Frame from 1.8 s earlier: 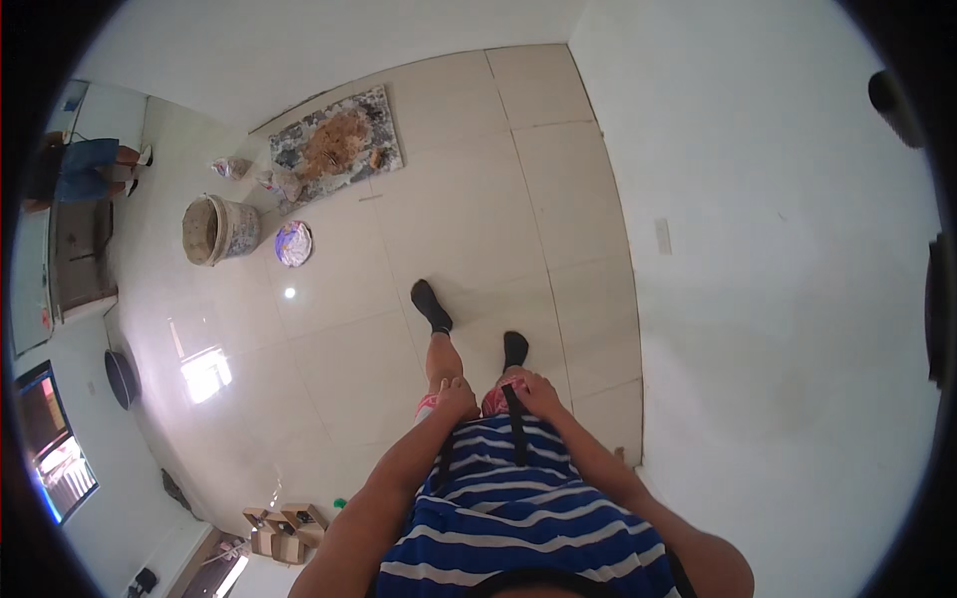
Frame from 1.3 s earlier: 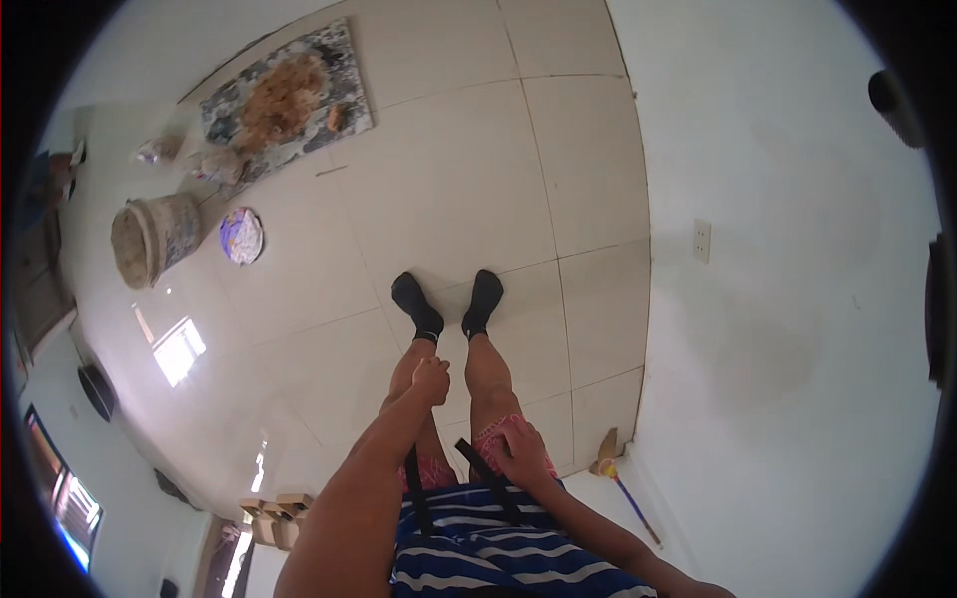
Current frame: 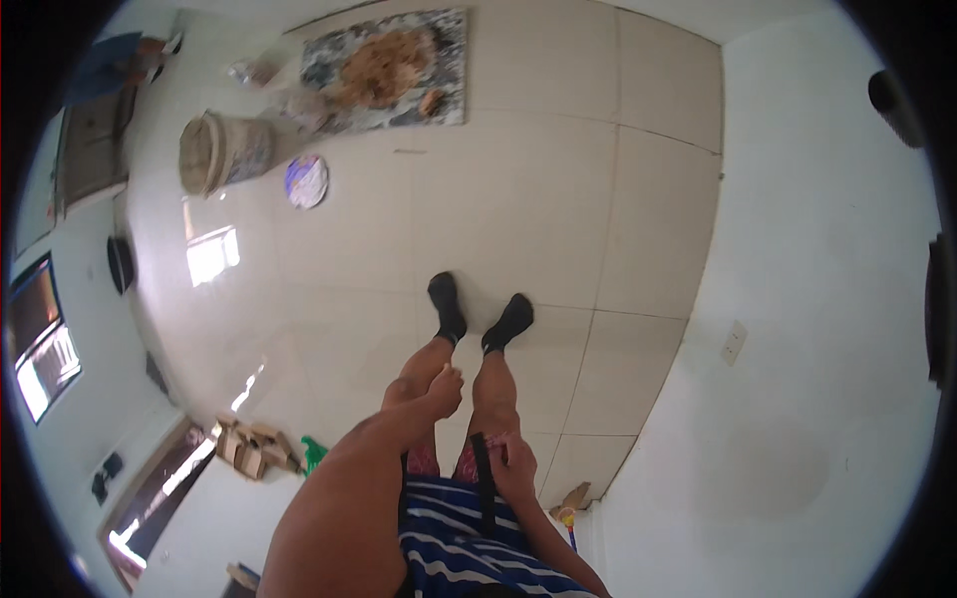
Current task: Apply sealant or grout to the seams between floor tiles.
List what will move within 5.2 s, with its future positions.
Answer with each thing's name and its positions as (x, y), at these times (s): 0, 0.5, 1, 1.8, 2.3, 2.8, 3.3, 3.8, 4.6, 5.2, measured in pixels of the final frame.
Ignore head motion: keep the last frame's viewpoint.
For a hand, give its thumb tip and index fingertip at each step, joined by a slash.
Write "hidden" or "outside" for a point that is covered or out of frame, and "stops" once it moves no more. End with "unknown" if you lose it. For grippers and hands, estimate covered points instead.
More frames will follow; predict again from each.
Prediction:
brown grout-stained sponge: (429, 102) (429, 102) (429, 102) (429, 102) (429, 102) (429, 102) (429, 102) (429, 102) (411, 95) (508, 70)
left hand: (451, 407)/(452, 399) (437, 411)/(437, 405) (431, 419)/(430, 414) (428, 370)/(426, 347) (438, 258)/(434, 241) (455, 205)/(450, 199) (435, 165)/(440, 163) (416, 118)/(416, 127) (406, 97)/(400, 97) (500, 71)/(501, 71)
right hand: (497, 447)/(500, 443) (484, 448)/(487, 445) (476, 448)/(478, 445) (475, 414)/(484, 397) (504, 319)/(518, 303) (556, 254)/(569, 243) (551, 222)/(559, 211) (539, 213)/(547, 203) (603, 176)/(612, 173) (642, 157)/(648, 165)

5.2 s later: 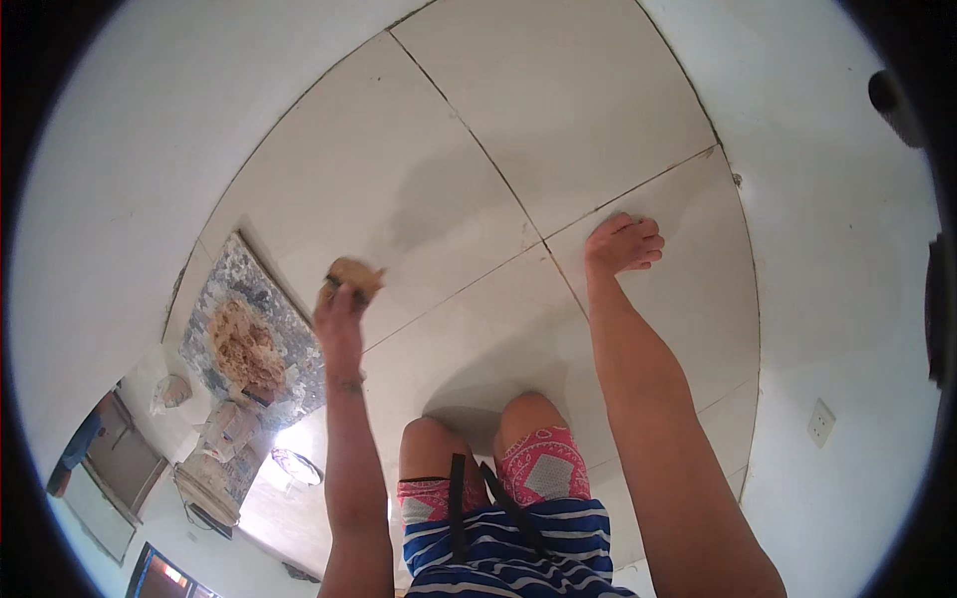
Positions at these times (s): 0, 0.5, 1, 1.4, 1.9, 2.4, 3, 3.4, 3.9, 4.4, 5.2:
brown grout-stained sponge: (354, 277) (303, 358) stops
long metal nail: (343, 426) (343, 426) (360, 428) (311, 285) (349, 49) (355, 41) (363, 52) (371, 50) (367, 41) stops
left hand: (347, 288)/(350, 276) (324, 410)/(320, 406) (349, 417)/(355, 423) (342, 282)/(341, 267) (359, 45)/(362, 46) (366, 42)/(367, 44) (378, 51)/(379, 54) (382, 53)/(380, 56) (382, 40)/(377, 41) stops
right hand: (626, 219)/(639, 223) (637, 216)/(652, 228) (643, 199)/(661, 214) (616, 155)/(632, 168) (602, 160)/(619, 172) (601, 166)/(616, 178) (601, 167)/(616, 179) (600, 165)/(617, 175) (598, 165)/(614, 174) stops

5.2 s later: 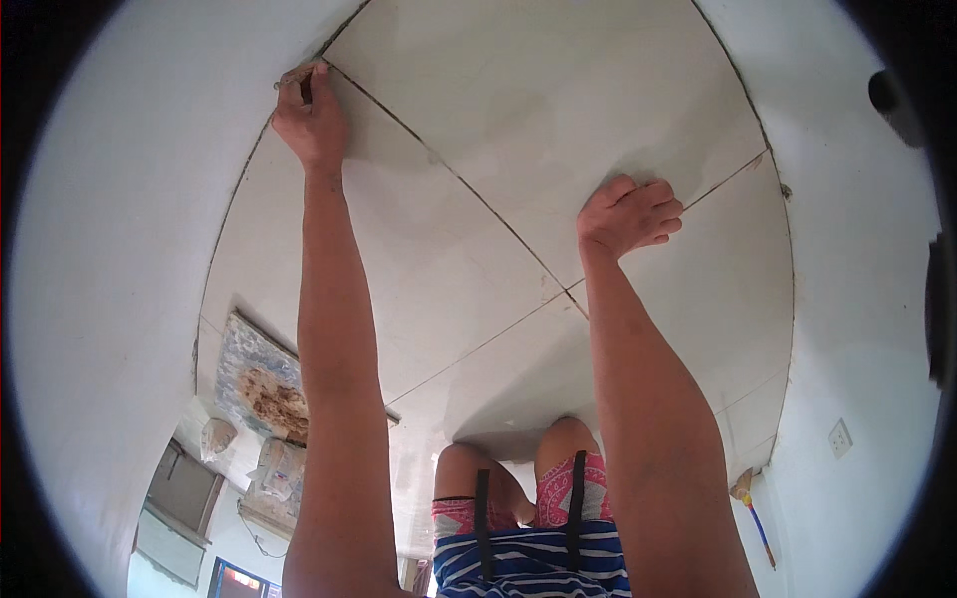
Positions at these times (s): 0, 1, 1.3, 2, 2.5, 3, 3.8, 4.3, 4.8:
long metal nail: (298, 76) (283, 70) (291, 69) (306, 54) (297, 57) (289, 59) (284, 73) (294, 60) (302, 113)
left hand: (320, 69)/(320, 69) (310, 63)/(312, 64) (318, 59)/(318, 63) (329, 56)/(320, 72) (322, 57)/(320, 74) (317, 60)/(317, 73) (316, 68)/(312, 76) (324, 60)/(319, 74) (331, 90)/(333, 98)

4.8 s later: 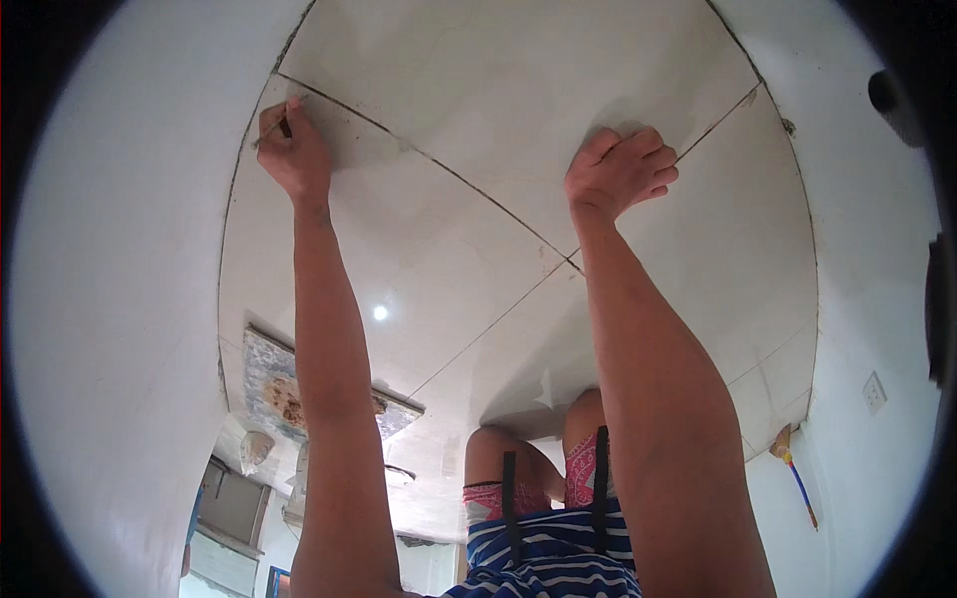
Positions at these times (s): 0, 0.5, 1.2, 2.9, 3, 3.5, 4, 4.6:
long metal nail: (274, 127) (264, 110) (270, 114) (295, 157) (287, 171) (411, 271) (327, 111) (383, 160)
left hand: (297, 100)/(302, 107) (292, 90)/(298, 97) (297, 89)/(303, 104) (320, 124)/(332, 128) (310, 131)/(327, 128) (429, 244)/(471, 222) (344, 99)/(343, 97) (389, 138)/(387, 130)

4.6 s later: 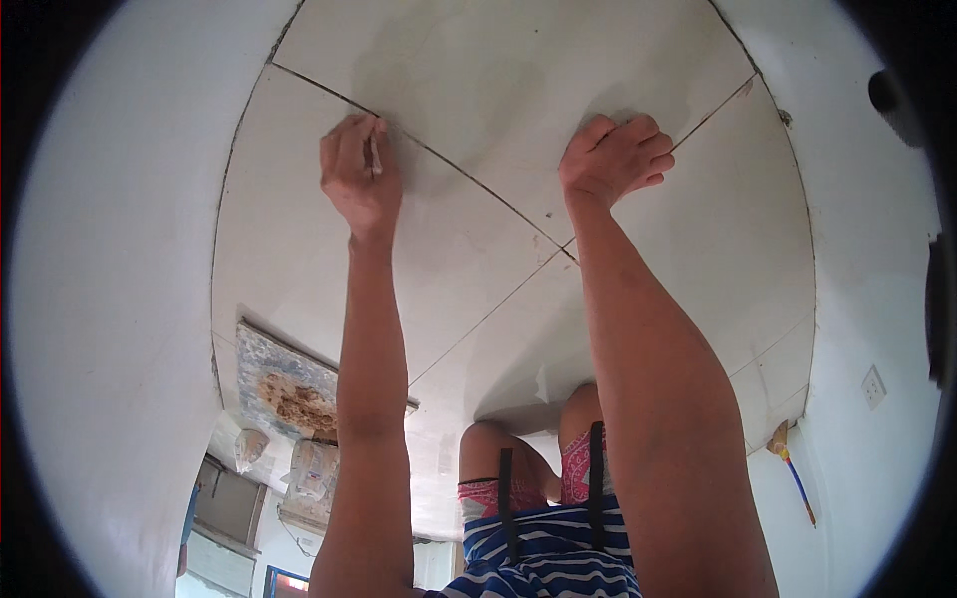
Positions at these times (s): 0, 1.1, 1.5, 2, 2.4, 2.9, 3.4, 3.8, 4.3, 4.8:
long metal nail: (374, 148) (332, 110) (356, 101) (353, 119) (347, 116) (338, 114) (342, 112) (340, 114) (339, 114) (328, 118)
left hand: (380, 126)/(377, 118) (360, 100)/(360, 126) (384, 102)/(375, 131) (380, 112)/(390, 130) (369, 111)/(371, 130) (362, 109)/(366, 127) (367, 104)/(371, 116) (363, 105)/(369, 121) (361, 105)/(367, 119) (355, 105)/(367, 116)

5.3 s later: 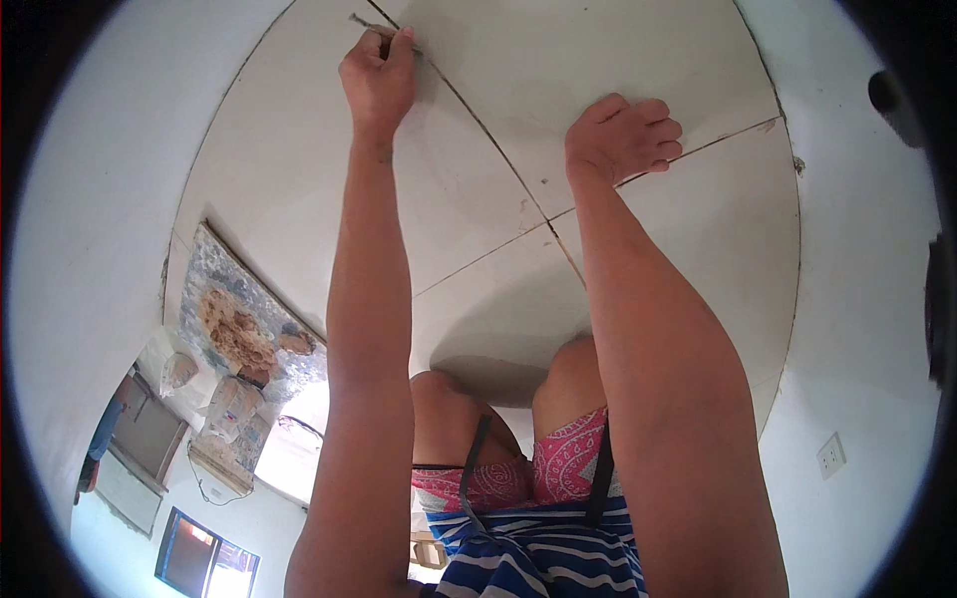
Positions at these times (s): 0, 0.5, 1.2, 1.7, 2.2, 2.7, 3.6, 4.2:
long metal nail: (381, 31) (382, 39) (369, 32) (435, 134) (459, 121) (459, 119) (412, 62) (382, 29)
left hand: (407, 30)/(404, 43) (412, 37)/(413, 53) (400, 25)/(405, 41) (444, 112)/(445, 99) (461, 101)/(465, 94) (454, 102)/(455, 92) (406, 28)/(395, 50) (411, 32)/(400, 57)
right hand: (622, 104)/(642, 116) (620, 107)/(639, 122) (616, 103)/(636, 118) (615, 106)/(633, 116) (615, 105)/(635, 118) (618, 106)/(638, 118) (592, 103)/(603, 99) (282, 43)/(291, 14)

